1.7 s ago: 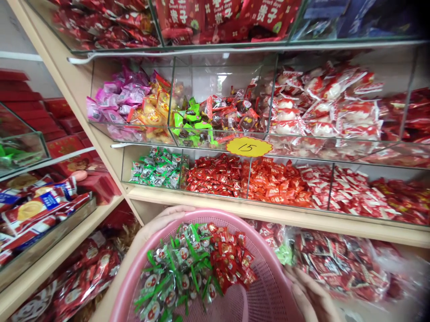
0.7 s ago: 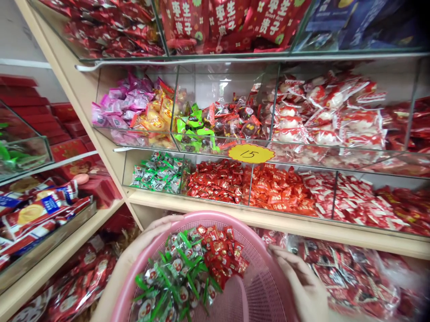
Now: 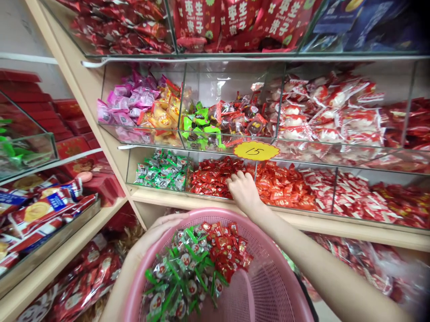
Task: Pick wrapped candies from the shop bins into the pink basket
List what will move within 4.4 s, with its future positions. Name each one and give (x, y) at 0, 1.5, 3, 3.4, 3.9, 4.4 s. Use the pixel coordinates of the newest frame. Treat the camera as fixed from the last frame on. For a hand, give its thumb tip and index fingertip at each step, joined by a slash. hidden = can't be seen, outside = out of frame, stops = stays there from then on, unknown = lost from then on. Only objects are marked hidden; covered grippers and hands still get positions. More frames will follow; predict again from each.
red wrapped candy: hidden hidden hidden (227, 188) (232, 223) hidden
right hand: (232, 184)/(231, 186) (222, 219)/(219, 220) (220, 196)/(223, 194) (225, 193)/(229, 194) (228, 225)/(234, 223) (239, 227)/(238, 227)

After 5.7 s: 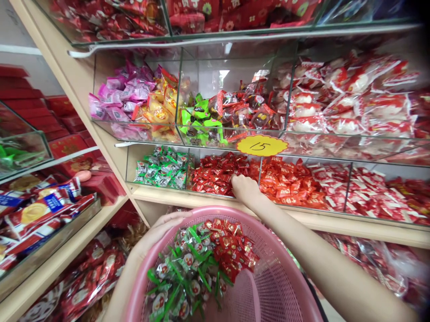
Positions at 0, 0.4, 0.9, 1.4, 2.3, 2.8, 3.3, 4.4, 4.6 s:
right hand: (238, 185)/(234, 183) (236, 185)/(234, 181) (243, 232)/(239, 227) (257, 239)/(242, 233) (238, 188)/(234, 186) unknown

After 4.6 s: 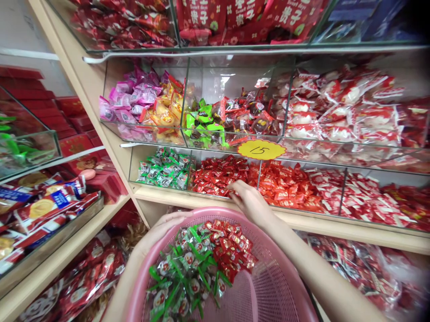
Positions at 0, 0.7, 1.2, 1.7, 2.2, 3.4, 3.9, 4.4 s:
right hand: (233, 194)/(226, 191) (234, 193)/(234, 187) (233, 194)/(233, 188) (231, 194)/(232, 188) (229, 195)/(231, 193) (232, 194)/(231, 189) (230, 195)/(230, 191) (230, 193)/(227, 190)

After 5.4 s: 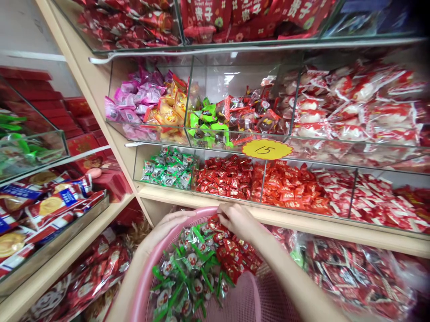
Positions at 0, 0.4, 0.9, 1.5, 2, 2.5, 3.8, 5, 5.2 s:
red wrapped candy: hidden hidden hidden (222, 177) (235, 225) hidden hidden hidden hidden
right hand: (221, 215)/(222, 220) (217, 208)/(221, 212) (223, 186)/(218, 176) (222, 181)/(222, 174) (237, 229)/(237, 224) (232, 236)/(234, 231) (204, 189)/(208, 188) (257, 234)/(257, 240) (255, 238)/(255, 243)

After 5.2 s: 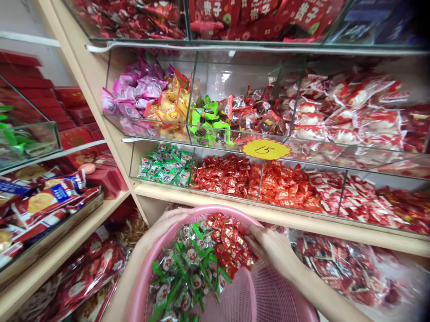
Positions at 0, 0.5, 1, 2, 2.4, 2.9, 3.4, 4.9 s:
red wrapped candy: hidden hidden hidden (214, 180) (232, 211) (240, 226) hidden hidden
right hand: (251, 235)/(251, 239) (226, 203)/(227, 208) (204, 187)/(206, 187) (212, 177)/(213, 182) (238, 205)/(241, 211) (246, 223)/(246, 226) (241, 233)/(243, 239) (228, 193)/(228, 187)

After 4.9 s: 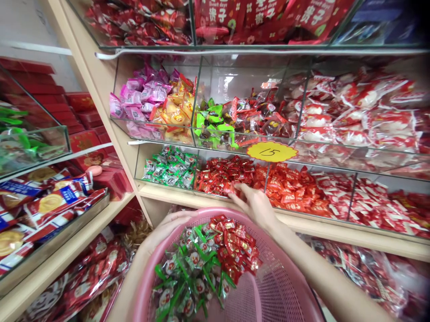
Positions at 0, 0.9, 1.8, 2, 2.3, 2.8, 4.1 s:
red wrapped candy: (231, 191) (237, 227) hidden hidden hidden hidden hidden
right hand: (232, 195)/(233, 190) (238, 229)/(237, 222) (218, 187)/(222, 185) (220, 187)/(222, 186) (221, 186)/(224, 188) (232, 191)/(232, 193) (225, 190)/(224, 185)

